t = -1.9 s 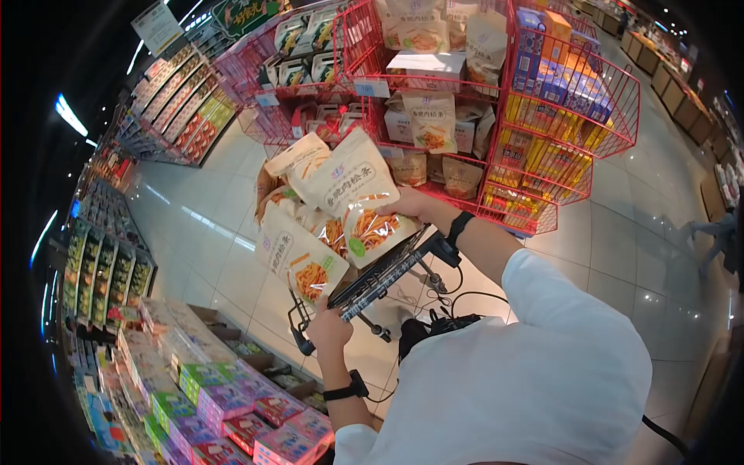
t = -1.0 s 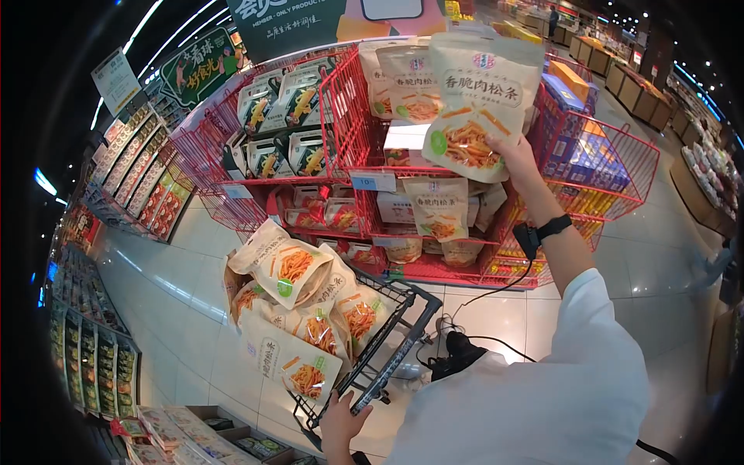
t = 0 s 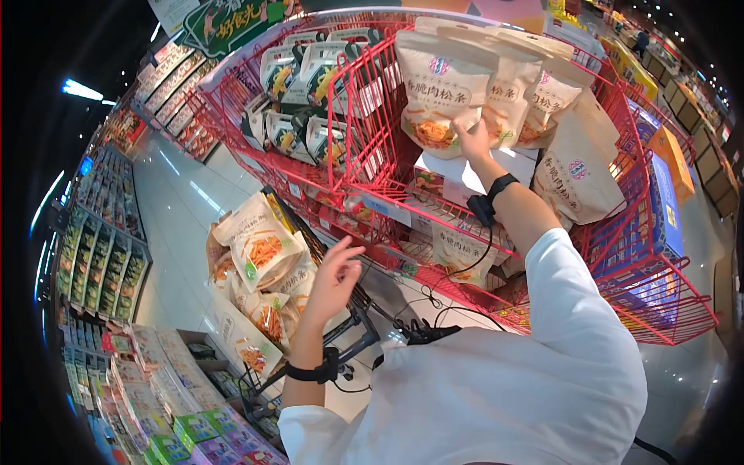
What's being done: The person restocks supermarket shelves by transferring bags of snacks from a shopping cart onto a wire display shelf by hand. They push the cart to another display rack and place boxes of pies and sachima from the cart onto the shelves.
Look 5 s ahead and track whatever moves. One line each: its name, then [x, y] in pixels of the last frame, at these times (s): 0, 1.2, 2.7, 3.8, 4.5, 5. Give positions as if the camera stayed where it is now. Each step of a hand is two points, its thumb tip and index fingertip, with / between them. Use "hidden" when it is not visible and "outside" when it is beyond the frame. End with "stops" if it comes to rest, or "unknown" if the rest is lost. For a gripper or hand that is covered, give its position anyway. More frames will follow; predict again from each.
beige pork floss snack bag: [258, 241] [255, 237] [427, 222] [513, 120] [507, 119] [501, 119]
left hand: [358, 267]/[361, 249] [254, 278]/[255, 271] [303, 340]/[301, 332] [353, 283]/[362, 266] [248, 310]/[255, 294] [247, 319]/[250, 302]
right hand: [453, 122]/[466, 118] [270, 234]/[283, 225] [450, 267]/[437, 210] [531, 145]/[539, 131] [291, 386]/[207, 398] [226, 207]/[125, 154]

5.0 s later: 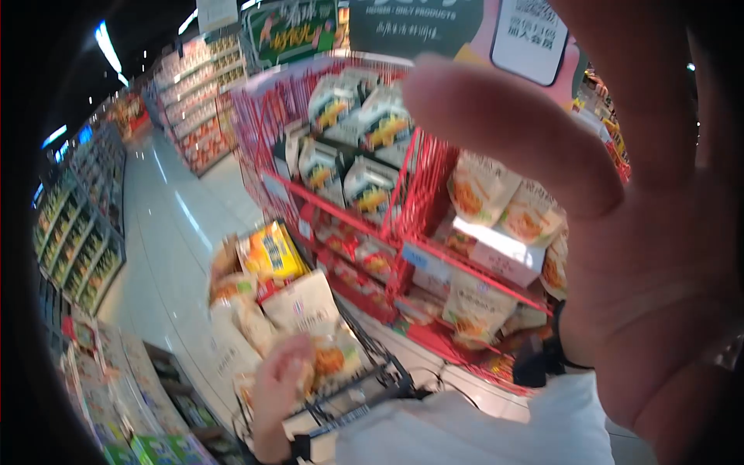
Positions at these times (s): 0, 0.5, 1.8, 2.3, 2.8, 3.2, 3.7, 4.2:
beige pork floss snack bag: [232, 343] [232, 343] [249, 363] [272, 325] [514, 235] [575, 228] [555, 218] [555, 216]
left hand: [299, 359]/[303, 340] [297, 356]/[304, 342] [228, 371]/[227, 367] [258, 357]/[238, 324] [436, 313]/[431, 255] [523, 257]/[531, 226] [519, 227]/[522, 219] [523, 238]/[507, 210]

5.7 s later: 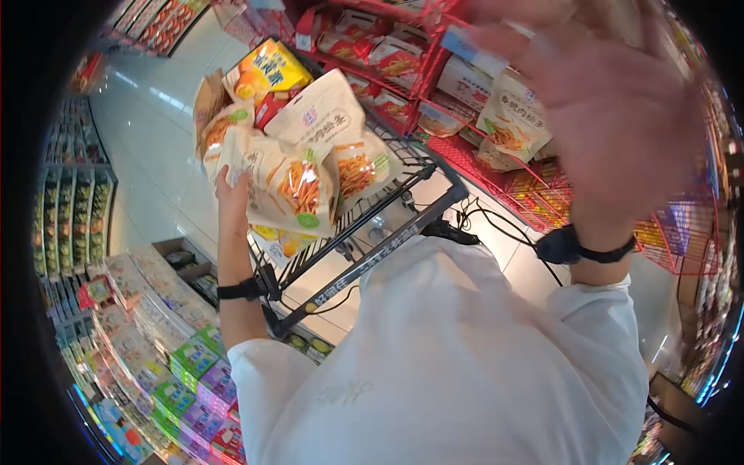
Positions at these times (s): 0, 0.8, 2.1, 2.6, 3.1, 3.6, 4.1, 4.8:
beige pork floss snack bag: [279, 180] [276, 146] [501, 1] [527, 9] stops
beige pork floss snack bag: [335, 134] [335, 134] [335, 134] [335, 134] [330, 143] [334, 137] [352, 94] [493, 85]
left hand: [244, 172]/[231, 167] [261, 179]/[254, 168] [500, 57]/[491, 28] [308, 125]/[293, 113] [322, 170]/[312, 162] [331, 165]/[325, 159] [338, 147]/[318, 126] [438, 78]/[429, 44]
right hand: [617, 67]/outside [297, 158]/[303, 141] [545, 33]/[535, 36] [554, 47]/[563, 29] [354, 141]/[351, 123] [351, 165]/[354, 134] [377, 132]/[378, 100] [540, 107]/[546, 78]

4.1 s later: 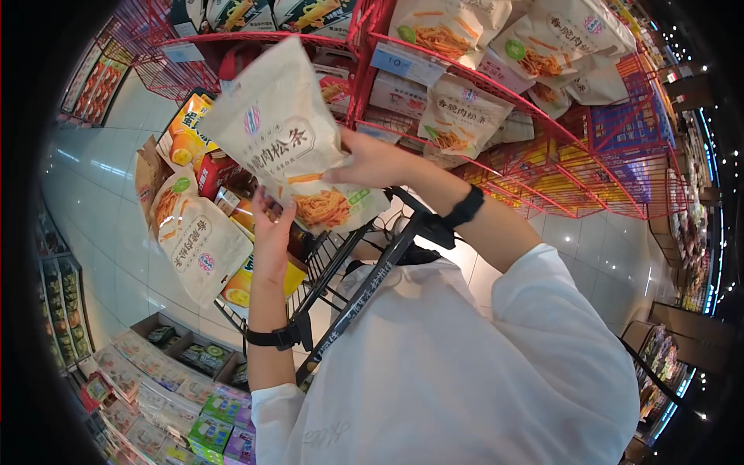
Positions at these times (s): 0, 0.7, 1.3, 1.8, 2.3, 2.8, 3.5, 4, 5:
beige pork floss snack bag: [291, 142] [440, 104] [418, 122] [417, 100] [413, 106] [410, 109] [410, 114] [412, 99] [413, 104]
beige pork floss snack bag: [195, 236] [195, 236] [195, 236] [195, 236] [195, 236] [195, 236] [195, 236] [192, 235] [218, 252]
left hand: [291, 202]/[265, 183] [381, 112]/[363, 75] [393, 127]/[373, 98] [403, 99]/[374, 72] [385, 109]/[376, 92] [323, 128]/[319, 115] [223, 219]/[222, 205] [207, 234]/[186, 240] [202, 301]/[202, 284]
right hand: [326, 179]/[319, 142] [487, 113]/[490, 84] [439, 140]/[441, 125] [435, 128]/[437, 122] [437, 115]/[443, 115] [431, 117]/[443, 110] [428, 101]/[444, 109] [431, 107]/[456, 110] [385, 161]/[369, 144]

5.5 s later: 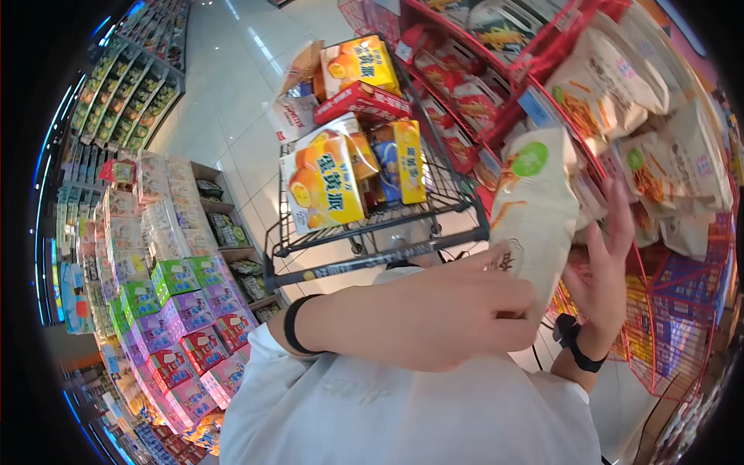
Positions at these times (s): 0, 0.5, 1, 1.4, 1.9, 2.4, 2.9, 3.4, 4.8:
beige pork floss snack bag: [531, 221] [607, 300] [578, 270] [577, 246] [575, 243] [581, 236] [574, 224] [580, 220] [583, 222]
left hand: [489, 342]/[504, 341] [605, 355]/[613, 351] [574, 272]/[592, 242] [559, 257]/[558, 227] [565, 253]/[566, 223] [565, 245]/[572, 220] [534, 228]/[535, 218] [502, 215]/[507, 196] [350, 252]/[345, 230]
right hand: [567, 246]/[581, 213] [600, 339]/[605, 320] [583, 297]/[584, 290] [584, 268]/[580, 265] [580, 258]/[578, 260] [585, 246]/[587, 248] [591, 236]/[597, 241] [540, 213]/[544, 209] [520, 179]/[521, 183]

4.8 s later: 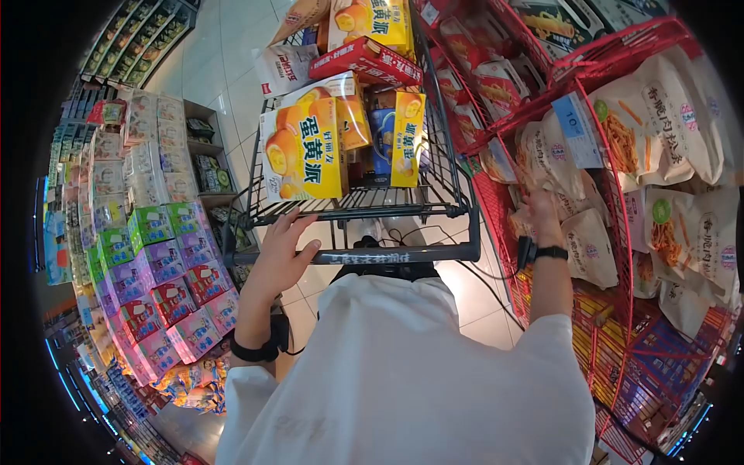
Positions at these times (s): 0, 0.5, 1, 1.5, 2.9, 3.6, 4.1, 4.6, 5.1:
beige pork floss snack bag: [302, 17] [302, 17] [302, 17] [302, 14] [407, 172] [688, 308] [670, 279] [672, 311] [672, 311]
black wire shopping cart: [355, 145] [357, 130] [359, 120] [368, 128] [355, 131] stops
left hand: [315, 243]/[313, 216] [276, 179]/[274, 153] [273, 145]/[277, 132] [289, 55]/[287, 42] [270, 108]/[282, 90] [156, 211]/[154, 196] [297, 252]/[303, 233] [359, 293]/[358, 290] [314, 308]/[325, 305]
right hand: [529, 186]/[530, 189] [458, 237]/[481, 187] [459, 220]/[480, 193] [464, 228]/[483, 202] [479, 245]/[488, 240] [691, 340]/[691, 326] [672, 311]/[676, 309] [606, 336]/[620, 332] [450, 289]/[479, 269]

